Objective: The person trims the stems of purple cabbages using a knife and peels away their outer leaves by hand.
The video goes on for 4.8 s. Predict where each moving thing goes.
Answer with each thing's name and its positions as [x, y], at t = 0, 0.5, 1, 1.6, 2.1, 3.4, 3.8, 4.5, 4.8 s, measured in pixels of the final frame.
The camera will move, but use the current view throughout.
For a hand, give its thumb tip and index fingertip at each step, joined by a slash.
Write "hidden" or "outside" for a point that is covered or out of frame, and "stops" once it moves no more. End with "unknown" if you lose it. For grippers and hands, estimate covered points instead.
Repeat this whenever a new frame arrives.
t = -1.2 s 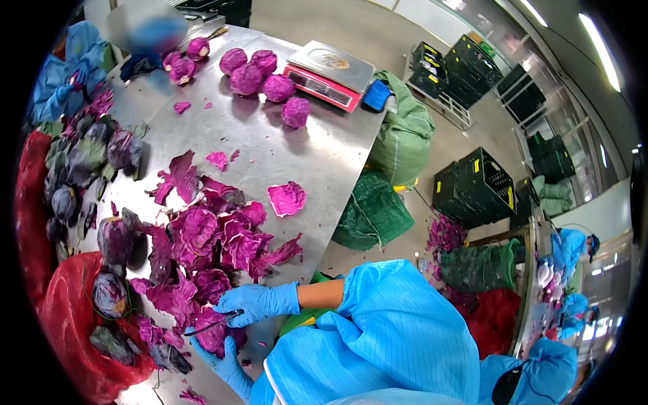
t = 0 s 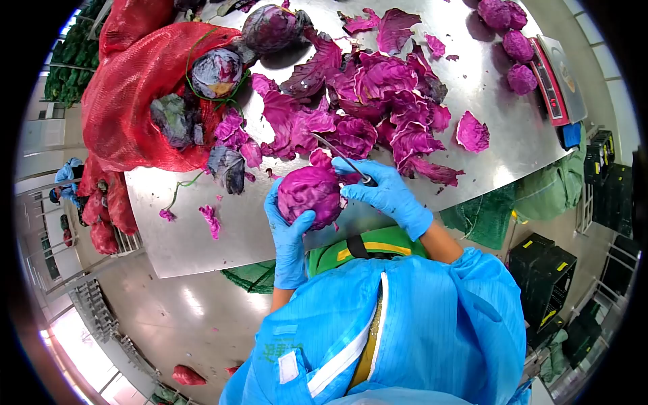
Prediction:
peeled purple cabbage: [309, 196] [309, 189] [311, 183] [314, 183] [306, 207] [345, 195] [362, 200] [368, 221] [373, 221]
curved knife with wooden handle: [350, 165] [329, 162] [334, 183] [336, 179] [343, 138] [369, 118] stops
left hand: [312, 213]/[281, 183] [334, 214]/[270, 170] [328, 198]/[277, 155] [329, 193]/[286, 156] [315, 216]/[267, 181] [306, 194]/[309, 168] [286, 202]/[286, 172] [348, 236]/[336, 187] [352, 239]/[344, 188]
right hand: [344, 193]/[339, 160] [322, 187]/[323, 162] [347, 192]/[342, 168] [350, 182]/[351, 180] [359, 143]/[359, 131] [334, 230]/[363, 138] [381, 186]/[359, 155] [370, 176]/[346, 182] [366, 197]/[351, 186]

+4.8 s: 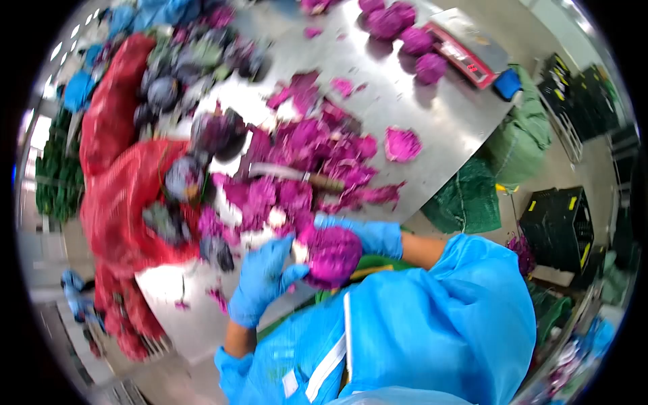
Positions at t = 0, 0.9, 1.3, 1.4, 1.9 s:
peeled purple cabbage: [329, 255] [351, 165] [347, 18] [342, 18] [338, 17]
left hand: [308, 272]/[289, 237] [284, 152]/[334, 152] [280, 189]/[292, 195] [283, 189]/[284, 187] [217, 185]/[196, 178]
right hand: [322, 239]/[306, 235] [381, 182]/[353, 115] [358, 9]/[354, 17] [352, 12]/[351, 14] [330, 16]/[361, 4]

